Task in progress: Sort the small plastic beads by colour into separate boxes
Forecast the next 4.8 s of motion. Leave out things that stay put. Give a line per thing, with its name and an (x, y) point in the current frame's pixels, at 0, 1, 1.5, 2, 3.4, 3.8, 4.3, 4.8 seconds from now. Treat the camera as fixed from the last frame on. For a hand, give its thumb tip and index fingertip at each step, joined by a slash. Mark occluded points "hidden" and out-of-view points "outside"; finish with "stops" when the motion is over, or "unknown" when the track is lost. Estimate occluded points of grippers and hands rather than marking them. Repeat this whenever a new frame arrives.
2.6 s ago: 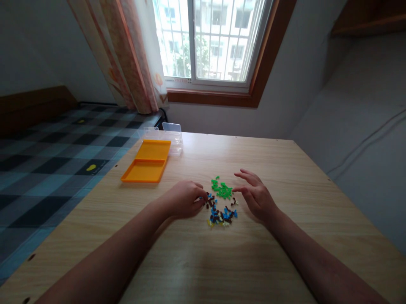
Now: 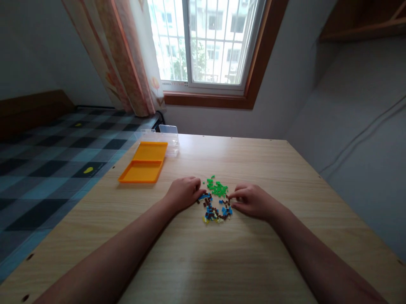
left hand: (203, 190)/(196, 192) (201, 194)/(210, 195) (200, 197)/(211, 199) (215, 214)/(220, 200) (209, 201)/(215, 204) (207, 198)/(213, 201) (205, 197)/(213, 199) (193, 180)/(199, 179)
right hand: (234, 204)/(227, 202) (232, 205)/(224, 199) (235, 204)/(226, 199) (230, 205)/(225, 205) (230, 205)/(217, 202) (230, 205)/(217, 205) (228, 205)/(213, 204) (230, 193)/(222, 192)

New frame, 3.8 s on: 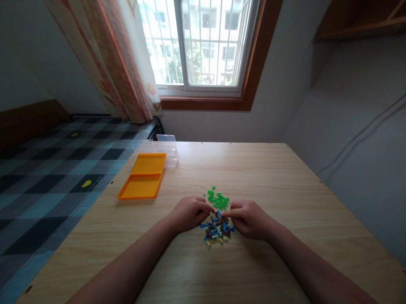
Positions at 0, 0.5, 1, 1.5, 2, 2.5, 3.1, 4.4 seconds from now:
orange hinged plastic box: (145, 176) (145, 176) (145, 176) (144, 175) (139, 179) (188, 161) (249, 168) (250, 183)
left hand: (209, 212)/(216, 214) (208, 210)/(215, 212) (194, 193)/(200, 191) (136, 198)/(144, 189) (134, 202)/(139, 203) (183, 194)/(195, 193) (235, 181)/(241, 177) (204, 192)/(204, 194)
right hand: (233, 218)/(219, 219) (231, 218)/(216, 218) (233, 205)/(225, 205) (240, 196)/(232, 194) (236, 201)/(231, 198) (246, 193)/(244, 170) (257, 175)/(255, 163) (259, 185)/(253, 176)

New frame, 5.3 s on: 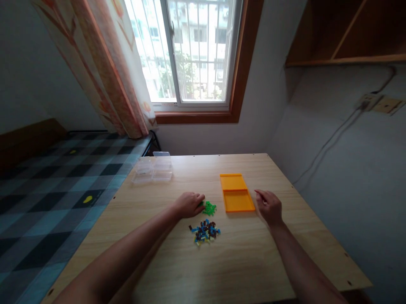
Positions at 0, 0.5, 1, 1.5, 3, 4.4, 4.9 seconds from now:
left hand: (204, 207)/(201, 203) (205, 206)/(201, 203) (206, 205)/(199, 204) (205, 202)/(199, 204) (237, 194)/(231, 196) (194, 204)/(196, 204) (198, 206)/(197, 211)
right hand: (258, 194)/(254, 192) (256, 195)/(252, 193) (254, 196)/(250, 194) (254, 196)/(249, 194) (253, 195)/(248, 194) (232, 199)/(230, 198) (233, 197)/(229, 198)

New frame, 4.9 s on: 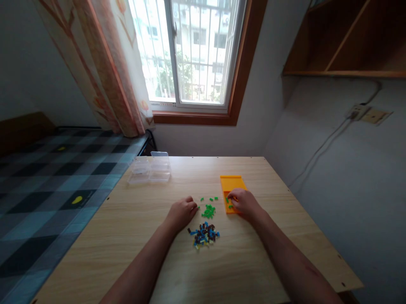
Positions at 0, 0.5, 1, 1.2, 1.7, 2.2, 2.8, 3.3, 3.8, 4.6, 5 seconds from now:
left hand: (197, 208)/(195, 213) (219, 200)/(221, 206) (198, 199)/(200, 197) (196, 203)/(199, 204) (203, 212)/(205, 213) (201, 212)/(203, 215) (204, 212)/(203, 217) (200, 209)/(200, 211) stops
right hand: (232, 199)/(228, 200) (219, 207)/(217, 199) (237, 201)/(235, 196) (232, 201)/(233, 200) (230, 200)/(229, 201) (210, 211)/(211, 214) (212, 208)/(214, 212) (240, 199)/(242, 203) (238, 199)/(234, 198) (239, 198)/(236, 199) (235, 195)/(230, 194)

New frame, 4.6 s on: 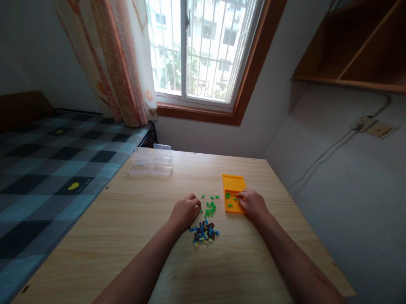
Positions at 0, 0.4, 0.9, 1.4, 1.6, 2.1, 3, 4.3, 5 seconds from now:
left hand: (198, 207)/(199, 209) (198, 207)/(199, 209) (199, 207)/(200, 210) (199, 207)/(199, 210) (198, 207)/(200, 210) (199, 207)/(200, 210) (208, 206)/(207, 209) (201, 194)/(203, 191) (200, 197)/(203, 197)
right hand: (240, 198)/(236, 199) (235, 195)/(230, 193) (232, 206)/(230, 208) (229, 206)/(226, 208) (228, 204)/(226, 207) (218, 198)/(216, 198) (237, 199)/(236, 203) (238, 202)/(235, 201) (214, 197)/(214, 196)

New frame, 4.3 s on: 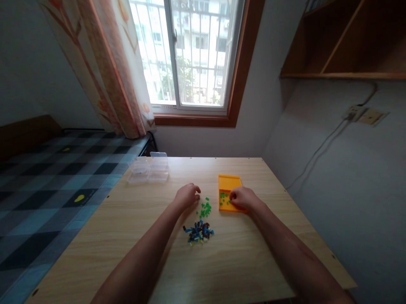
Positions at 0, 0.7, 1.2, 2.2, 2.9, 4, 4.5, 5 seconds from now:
left hand: (197, 196)/(199, 194) (197, 200)/(200, 199) (197, 197)/(200, 198) (224, 195)/(226, 195) (224, 198)/(224, 198) (187, 193)/(188, 194) (186, 206)/(188, 204) (187, 206)/(189, 204)
right hand: (234, 202)/(231, 201) (209, 198)/(210, 198) (228, 192)/(228, 193) (236, 198)/(233, 197) (234, 203)/(232, 206) (239, 205)/(235, 207) (216, 206)/(213, 207) (213, 213)/(210, 212)

